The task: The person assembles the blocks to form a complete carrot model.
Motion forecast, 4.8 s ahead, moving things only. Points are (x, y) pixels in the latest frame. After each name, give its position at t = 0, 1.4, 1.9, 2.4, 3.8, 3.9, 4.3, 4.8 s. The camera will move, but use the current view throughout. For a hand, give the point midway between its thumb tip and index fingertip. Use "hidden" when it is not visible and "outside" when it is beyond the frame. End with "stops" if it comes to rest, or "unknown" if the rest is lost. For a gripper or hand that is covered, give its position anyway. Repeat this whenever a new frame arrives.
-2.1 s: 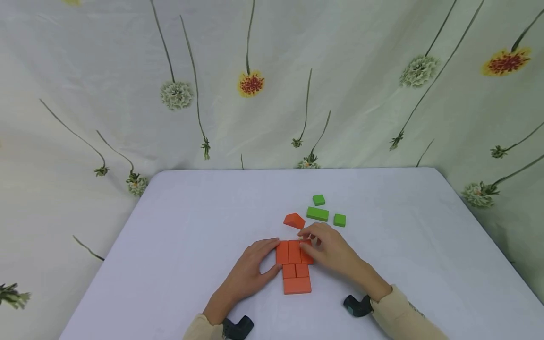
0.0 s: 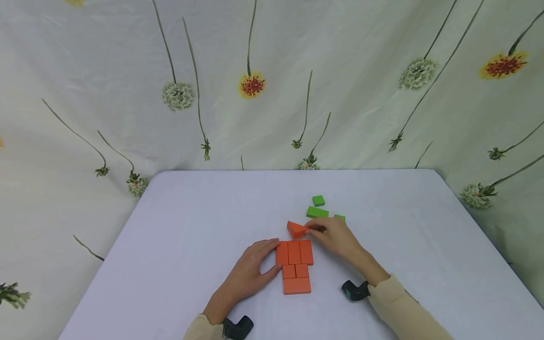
orange triangular block: (297, 230) (297, 294) stops
long green block: (317, 212) (317, 212) (317, 212) (317, 212) (317, 212) (317, 212) (317, 214) (305, 218)
right hand: (295, 231) (296, 290) (295, 295) (294, 294) (312, 216) (312, 214) (311, 215) (300, 219)

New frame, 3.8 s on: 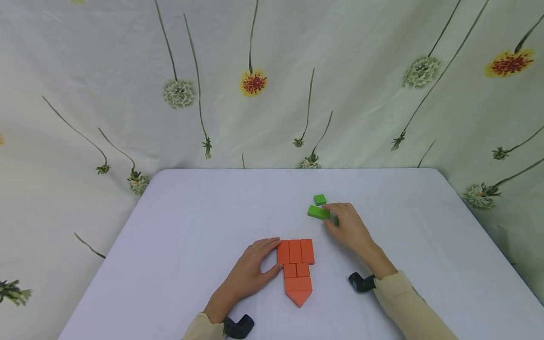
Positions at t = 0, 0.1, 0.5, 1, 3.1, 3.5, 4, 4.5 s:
long green block: (319, 212) (319, 212) (319, 213) (307, 217) (292, 234) stops
small green square block: (337, 220) (337, 220) (337, 220) (337, 220) (337, 220) (341, 220) (326, 219) (311, 223)
right hand: (313, 215) (313, 213) (312, 214) (302, 218) (323, 217) (327, 219) (313, 219) (300, 223)

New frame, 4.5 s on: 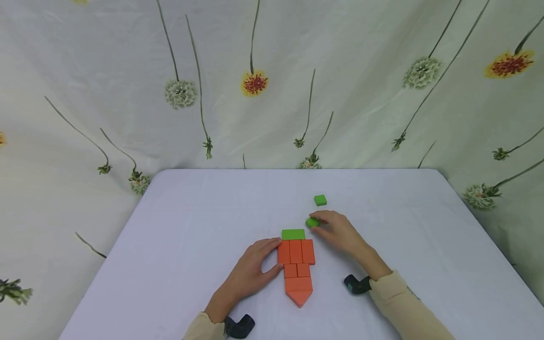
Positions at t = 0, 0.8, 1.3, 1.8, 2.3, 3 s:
small green square block: (320, 200) (320, 200) (320, 200) (320, 199) (306, 205) (283, 221)
right hand: (301, 223) (296, 224) (307, 203) (308, 200) (297, 205) (275, 221)

